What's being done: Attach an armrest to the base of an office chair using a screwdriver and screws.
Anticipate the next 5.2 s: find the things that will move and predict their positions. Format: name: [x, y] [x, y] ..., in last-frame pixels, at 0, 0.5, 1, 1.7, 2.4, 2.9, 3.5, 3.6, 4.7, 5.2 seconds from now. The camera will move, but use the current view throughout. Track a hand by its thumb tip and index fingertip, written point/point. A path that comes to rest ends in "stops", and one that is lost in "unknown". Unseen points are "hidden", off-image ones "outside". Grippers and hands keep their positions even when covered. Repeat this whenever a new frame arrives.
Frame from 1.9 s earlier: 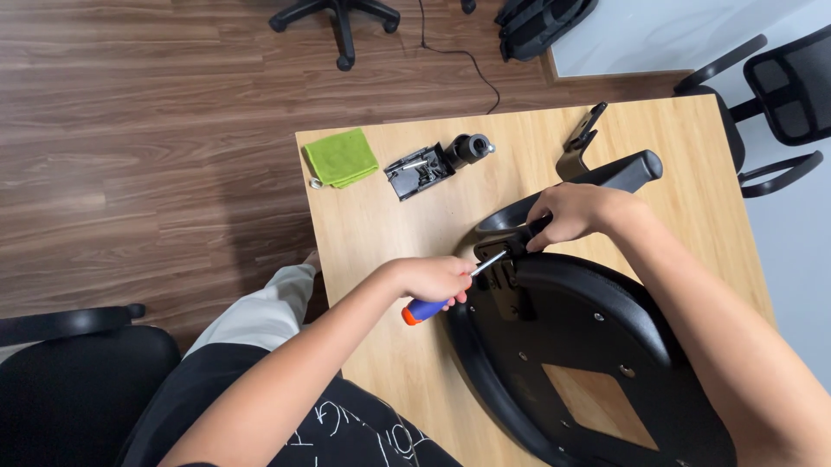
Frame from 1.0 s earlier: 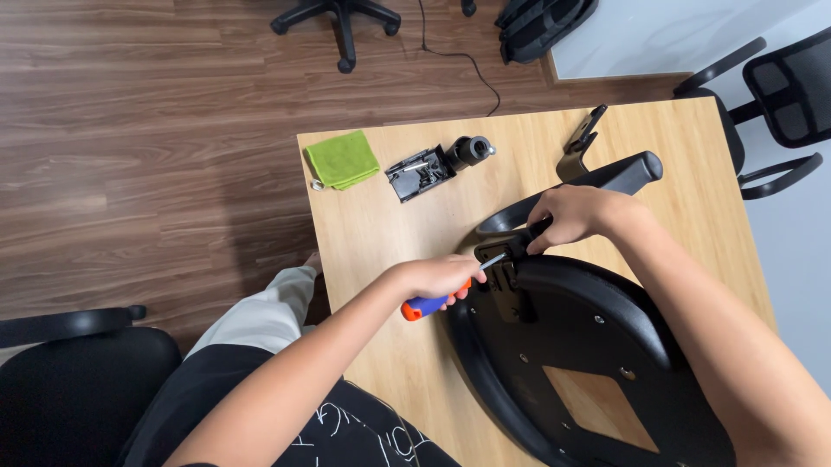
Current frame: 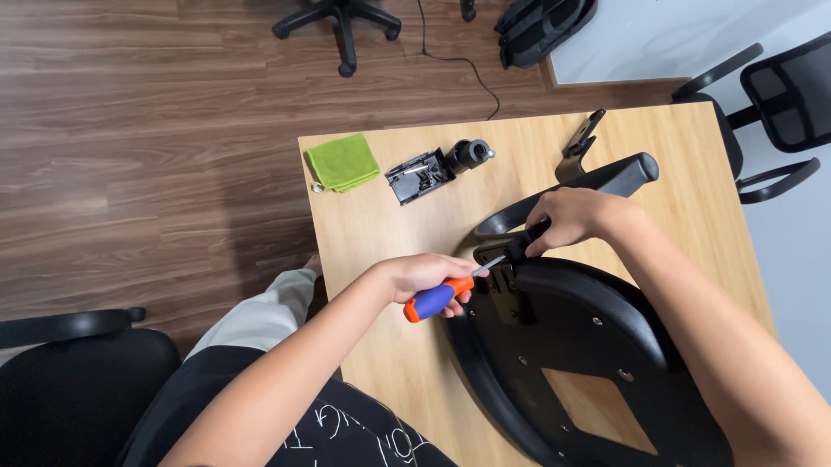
orange and blue screwdriver: [449, 291] [459, 288] [417, 262] [394, 195] [394, 197] [387, 197] [396, 188] [406, 188] [356, 228] [428, 198]
left hand: [470, 267]/[486, 276] [473, 297]/[482, 267] [446, 255]/[444, 255] [407, 201]/[390, 199] [405, 203]/[390, 202] [398, 203]/[386, 201] [414, 193]/[410, 191] [424, 193]/[422, 190] [374, 234]/[362, 231] [428, 186]/[439, 195]
right hand: [534, 258]/[536, 239] [533, 256]/[534, 239] [527, 256]/[529, 228] [523, 240]/[529, 221] [526, 239]/[532, 224] [525, 240]/[530, 226] [517, 202]/[510, 152] [519, 190]/[515, 129] [518, 168]/[509, 171] [525, 174]/[516, 166]

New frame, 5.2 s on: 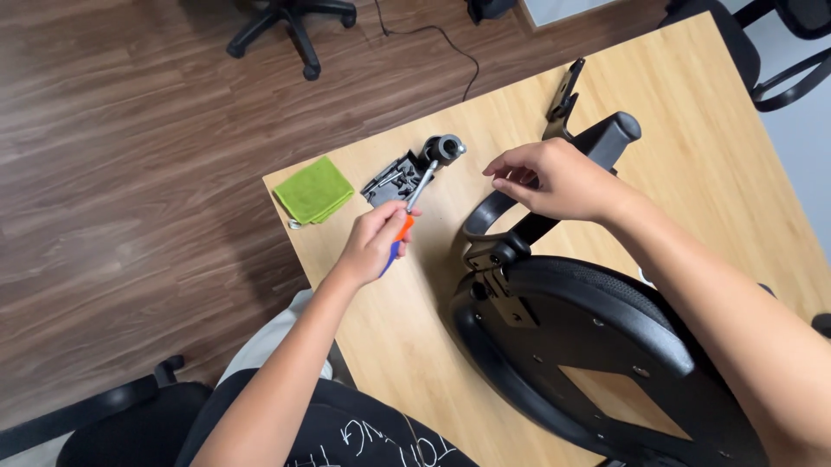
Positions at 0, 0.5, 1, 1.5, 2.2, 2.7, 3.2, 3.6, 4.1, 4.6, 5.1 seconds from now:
orange and blue screwdriver: [404, 226] [396, 220] [398, 238] [393, 243] [408, 247] stops
left hand: [402, 211]/[417, 216] [404, 226]/[408, 208] [402, 246]/[398, 225] [392, 251]/[388, 241] [310, 155]/[308, 149] [207, 0]/outside outside outside outside outside [255, 128]/[266, 126]
right hand: [499, 186]/[488, 177] [503, 192]/[496, 180] [515, 202]/[506, 189] [474, 231]/[468, 218] [341, 171]/[345, 155] [304, 86]/[315, 78] [319, 48]/[326, 46] [312, 18]/[323, 17] [265, 15]/[268, 34] [283, 103]/[292, 115] [338, 266]/[345, 267]

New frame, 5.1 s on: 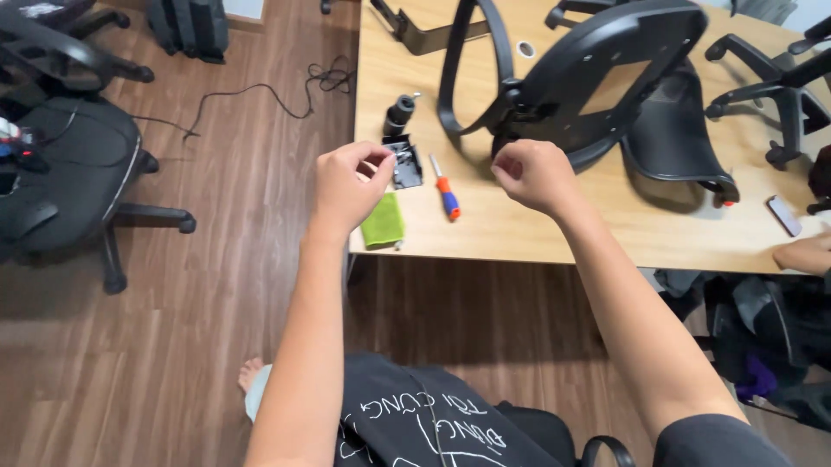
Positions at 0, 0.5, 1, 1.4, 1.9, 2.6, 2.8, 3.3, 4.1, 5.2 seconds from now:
left hand: [391, 159]/[389, 154] [418, 119]/[416, 117] [417, 103]/[413, 96] [436, 93]/[432, 90] [425, 140]/[421, 129] [408, 165]/[401, 160] [408, 147]/[400, 140] [402, 149]/[400, 150] [409, 162]/[407, 165] [429, 132]/[422, 127]
right hand: [497, 171]/[499, 169] [512, 115]/[517, 115] [528, 33]/[531, 31] [554, 14]/[552, 12] [549, 3]/[548, 2] [513, 18]/[513, 17] [511, 15]/[509, 16] [512, 22]/[507, 25] [510, 23]/[510, 26] [484, 68]/[482, 67]

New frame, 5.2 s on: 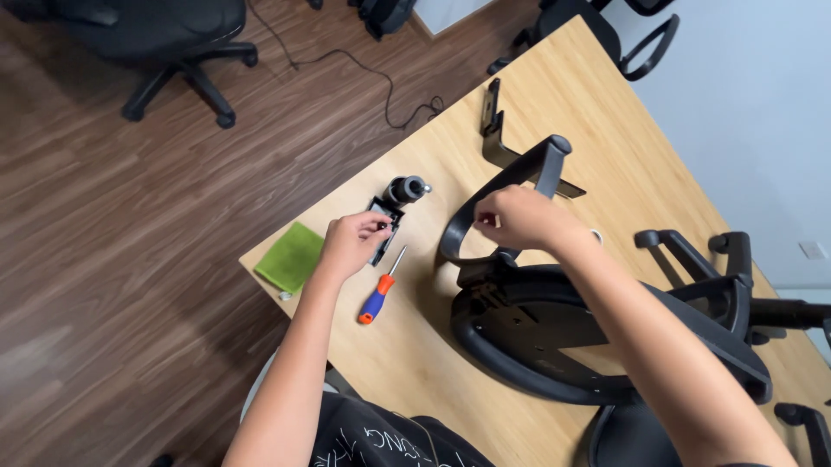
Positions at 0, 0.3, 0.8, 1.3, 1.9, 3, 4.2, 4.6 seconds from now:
orange and blue screwdriver: [383, 287] [383, 287] [380, 293] [392, 288] [451, 270] [578, 261] [553, 257] [552, 258]
small black screw: [386, 227] [361, 237] [345, 236] [351, 234] [416, 255] [471, 294] stops
left hand: [389, 231]/[389, 221] [355, 243]/[365, 230] [340, 244]/[345, 230] [353, 239]/[352, 220] [419, 259]/[419, 248] [477, 297]/[471, 296] [461, 299]/[465, 295] [458, 302]/[465, 296]
right hand: [479, 227]/[482, 225] [397, 274]/[405, 272] [381, 300]/[370, 285] [379, 292]/[381, 282] [446, 280]/[449, 270] [569, 282]/[586, 271] [547, 281]/[559, 273] [545, 281]/[557, 275]

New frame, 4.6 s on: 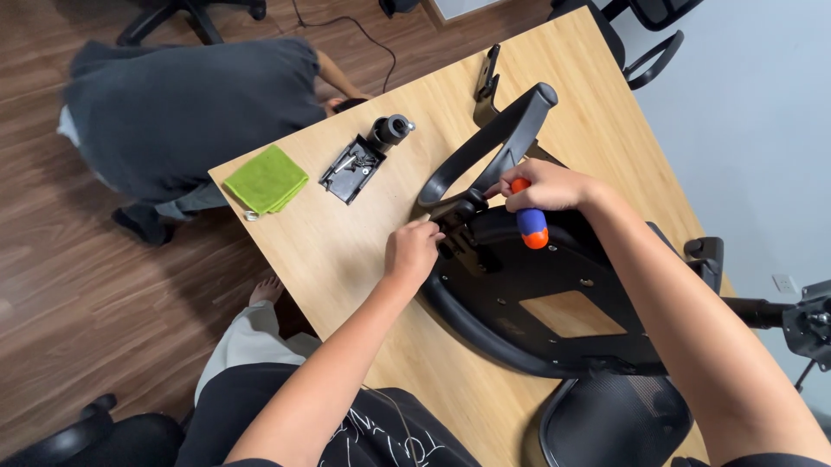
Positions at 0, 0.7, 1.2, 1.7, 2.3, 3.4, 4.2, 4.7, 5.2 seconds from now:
orange and blue screwdriver: [523, 200] [526, 201] [529, 206] [526, 208] [527, 206] [504, 205] stops
left hand: [427, 233]/[435, 228] [444, 231]/[434, 233] [447, 232]/[442, 231] [446, 238]/[439, 231] [448, 233]/[433, 225] [437, 233]/[433, 218] stops
right hand: [511, 207]/[523, 201] [513, 209]/[526, 203] [516, 211]/[527, 207] [514, 213]/[524, 210] [516, 214]/[526, 211] [493, 209]/[495, 202] stops

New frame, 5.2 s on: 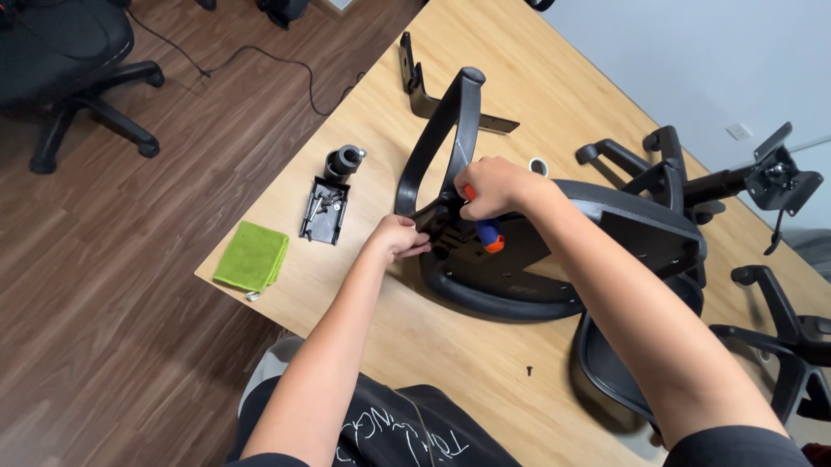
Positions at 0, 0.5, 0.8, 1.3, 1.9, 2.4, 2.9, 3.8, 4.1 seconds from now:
orange and blue screwdriver: [476, 205] [475, 207] [474, 207] [471, 219] [440, 293] [436, 297] stops
left hand: [426, 237]/[416, 225] [428, 238]/[417, 225] [430, 234]/[419, 228] [434, 235]/[420, 230] [421, 239]/[417, 234] [437, 245]/[441, 246] [437, 245]/[440, 246] [440, 243]/[441, 247] [443, 241]/[442, 245]
right hand: [470, 214]/[474, 199] [469, 216]/[475, 203] [469, 217]/[474, 203] [463, 225]/[468, 210] [430, 304]/[439, 294] [425, 306]/[433, 297] [424, 306]/[432, 296] [417, 296]/[423, 285] [419, 293]/[433, 273]

